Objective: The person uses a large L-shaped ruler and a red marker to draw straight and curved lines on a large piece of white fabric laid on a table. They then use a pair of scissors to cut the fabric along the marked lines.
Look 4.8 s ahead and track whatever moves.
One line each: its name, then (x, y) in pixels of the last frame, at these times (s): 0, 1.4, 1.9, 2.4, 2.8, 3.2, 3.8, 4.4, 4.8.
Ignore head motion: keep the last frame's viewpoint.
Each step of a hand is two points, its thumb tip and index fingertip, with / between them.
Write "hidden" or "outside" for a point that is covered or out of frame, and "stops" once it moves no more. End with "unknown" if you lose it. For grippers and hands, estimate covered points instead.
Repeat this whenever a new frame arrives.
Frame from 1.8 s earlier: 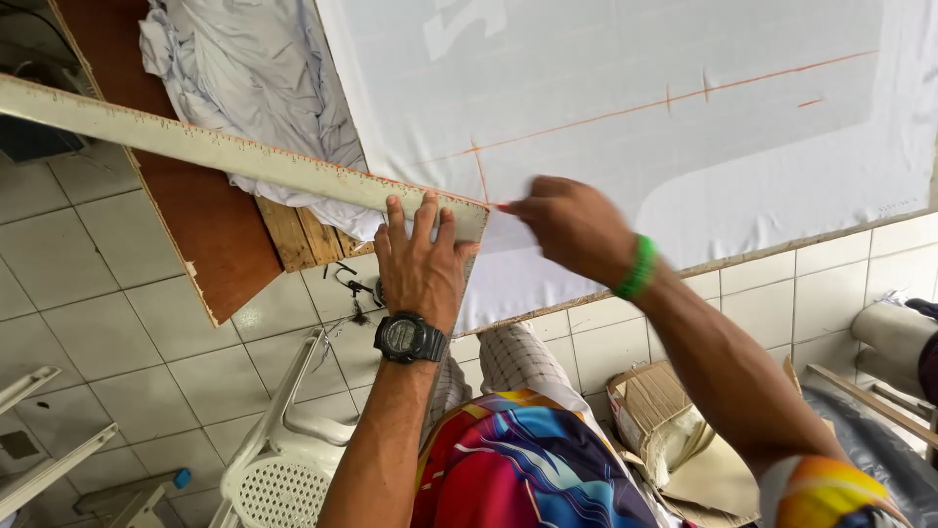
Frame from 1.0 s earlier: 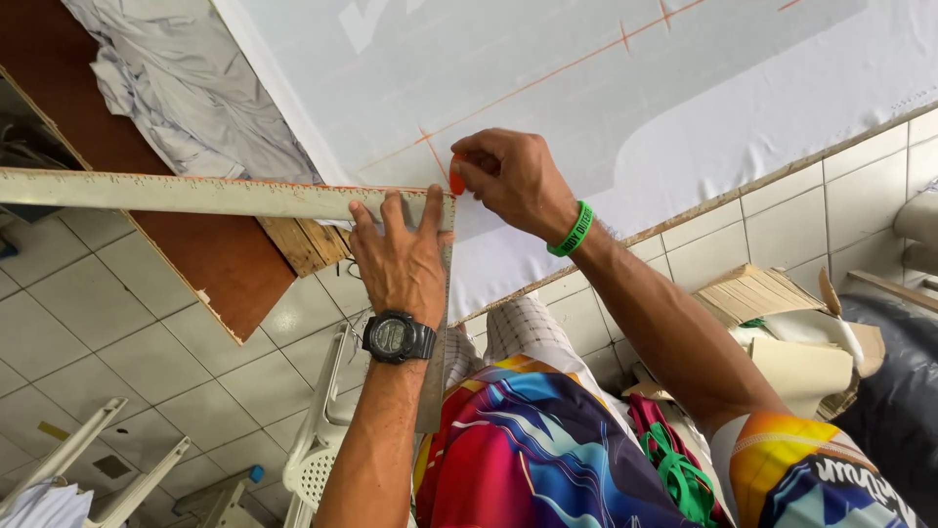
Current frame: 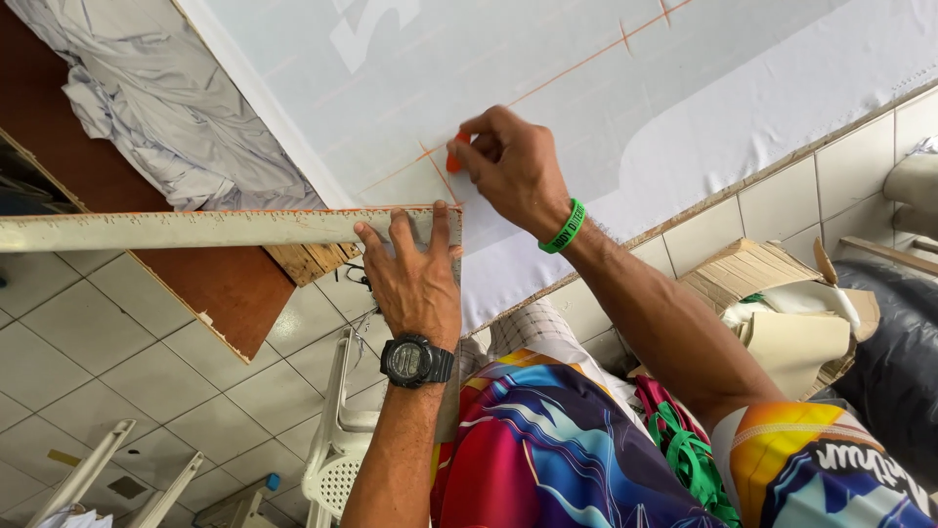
L-shaped metal ruler: (264, 227) (257, 228) (251, 228) (258, 227) (257, 227) (258, 228) (260, 228) (250, 232) (270, 315)
red marking chalk: (456, 154) (461, 178) (466, 167) (470, 162) (495, 132) (522, 115) (535, 103) hidden hidden
left hand: (449, 254)/(440, 208) (456, 251)/(441, 208) (456, 249)/(440, 208) (455, 251)/(442, 207) (454, 251)/(439, 210) (455, 251)/(439, 212) (453, 254)/(439, 212) (458, 242)/(439, 203) (438, 262)/(409, 220)
right hand: (456, 150)/(461, 132) (459, 174)/(458, 155) (465, 160)/(472, 143) (473, 150)/(485, 141) (507, 115)/(518, 113) (538, 99)/(548, 106) (553, 89)/(557, 96) (473, 385)/(477, 373) (448, 445)/(466, 454)

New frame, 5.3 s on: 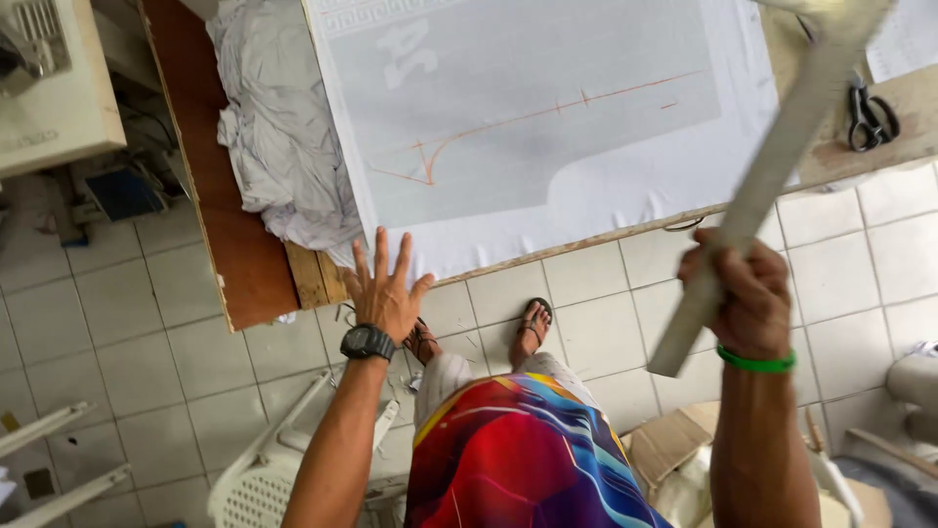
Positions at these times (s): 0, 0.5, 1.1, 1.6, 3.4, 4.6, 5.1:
L-shaped metal ruler: (777, 154) outside outside outside hidden outside outside
left hand: (431, 276)/(407, 235) (121, 144)/(167, 123) outside outside unknown
right hand: (726, 256)/(704, 243) (800, 162)/(756, 168) outside outside outside outside unknown

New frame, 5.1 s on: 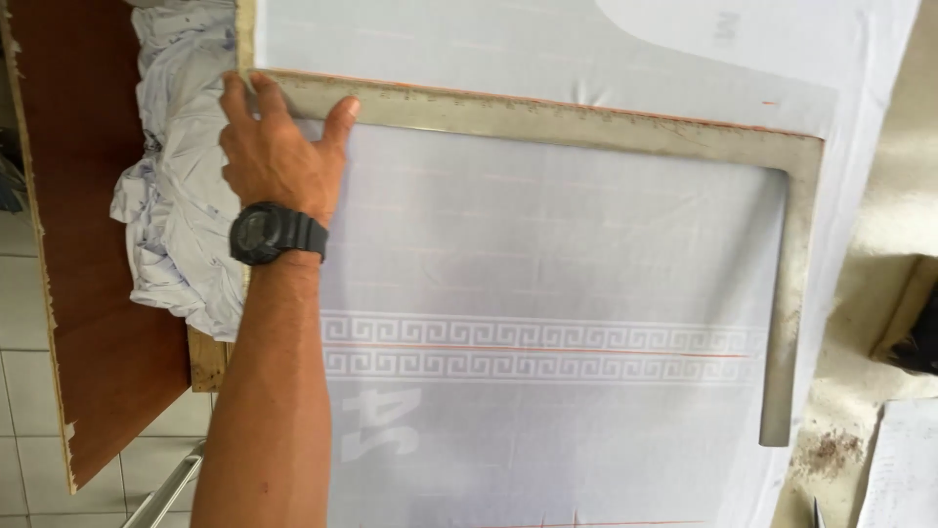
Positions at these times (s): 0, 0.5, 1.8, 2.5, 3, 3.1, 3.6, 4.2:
L-shaped metal ruler: (623, 131) (629, 131) (621, 139) (515, 121) (462, 116) (450, 112) (423, 107) (392, 101)
red marking chalk: hidden hidden hidden hidden hidden (636, 262) (604, 259) hidden
left hand: (354, 106)/(258, 81) (344, 103)/(247, 78) (260, 77)/(187, 82) (233, 81)/(265, 137) (246, 78)/(264, 151) (248, 78)/(268, 149) (266, 86)/(270, 115) (268, 91)/(259, 112)

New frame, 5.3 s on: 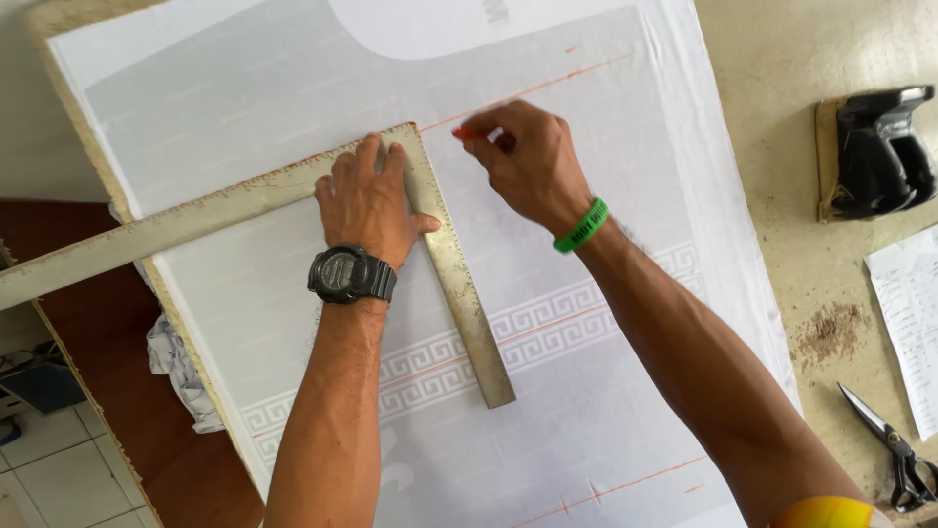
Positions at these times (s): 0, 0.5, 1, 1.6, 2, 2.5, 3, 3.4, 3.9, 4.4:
L-shaped metal ruler: (256, 198) (265, 190) (261, 197) (253, 198) (258, 198) (288, 191) (308, 183) (308, 184) (304, 167) (511, 312)
red marking chalk: (465, 133) (421, 121) hidden hidden hidden hidden hidden hidden hidden hidden
left hand: (437, 225)/(396, 154) (432, 225)/(401, 139) (433, 228)/(400, 143) (226, 223)/(199, 234) (222, 228)/(201, 235) (355, 201)/(332, 168) (427, 187)/(405, 163) (425, 184)/(403, 163) (508, 201)/(489, 133) (464, 246)/(484, 226)
right hand: (464, 140)/(463, 138) (439, 136)/(425, 117) unknown

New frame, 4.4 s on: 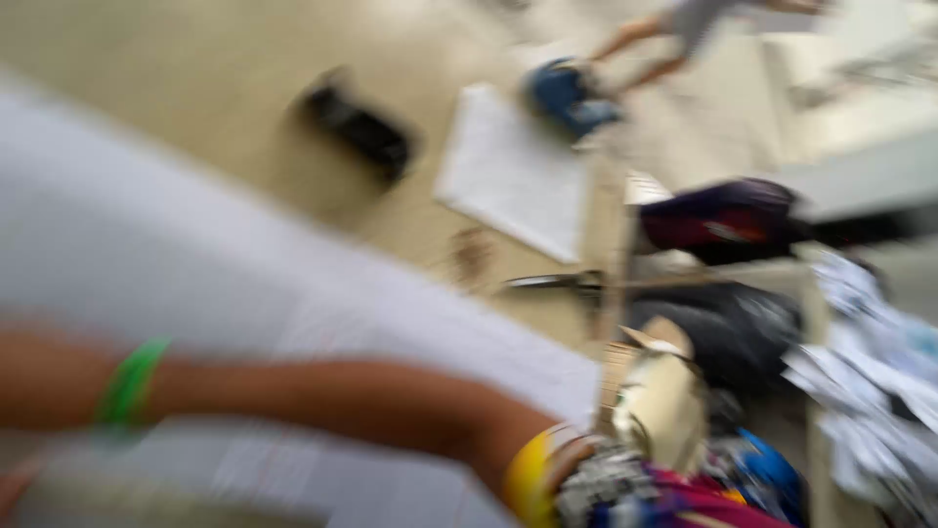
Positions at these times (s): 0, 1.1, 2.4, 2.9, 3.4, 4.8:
L-shaped metal ruler: (161, 506) outside (283, 141) hidden hidden outside
right hand: outside outside (566, 233)/(543, 252) unknown

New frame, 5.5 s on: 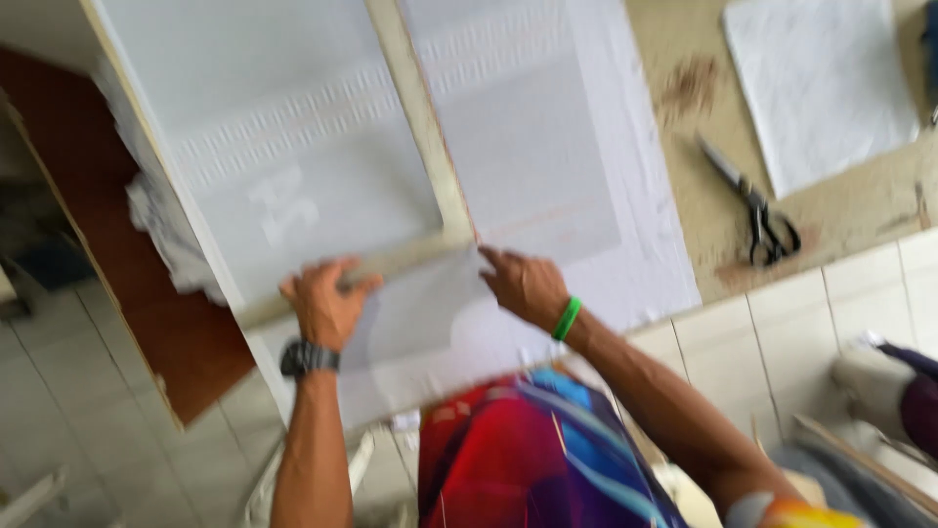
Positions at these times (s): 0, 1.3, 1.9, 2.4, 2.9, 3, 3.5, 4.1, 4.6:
L-shaped metal ruler: (413, 95) (420, 112) (425, 128) (413, 97) (410, 89) (408, 83) (418, 111) (417, 103) (416, 102)
red marking chalk: hidden hidden hidden hidden hidden (548, 272) (543, 281) (512, 248) outside
left hand: (384, 283)/(356, 265) (382, 286)/(360, 256) (382, 285)/(362, 259) (383, 287)/(365, 260) (406, 232)/(394, 211) (409, 227)/(397, 203) (426, 145)/(399, 86) (406, 57)/outside (404, 74)/outside
right hand: (484, 277)/(482, 254) (476, 277)/(473, 246) (488, 286)/(486, 273) (479, 270)/(472, 240) (507, 272)/(505, 254) (531, 278)/(521, 258) (521, 275)/(517, 262) (518, 252)/(504, 245) outside

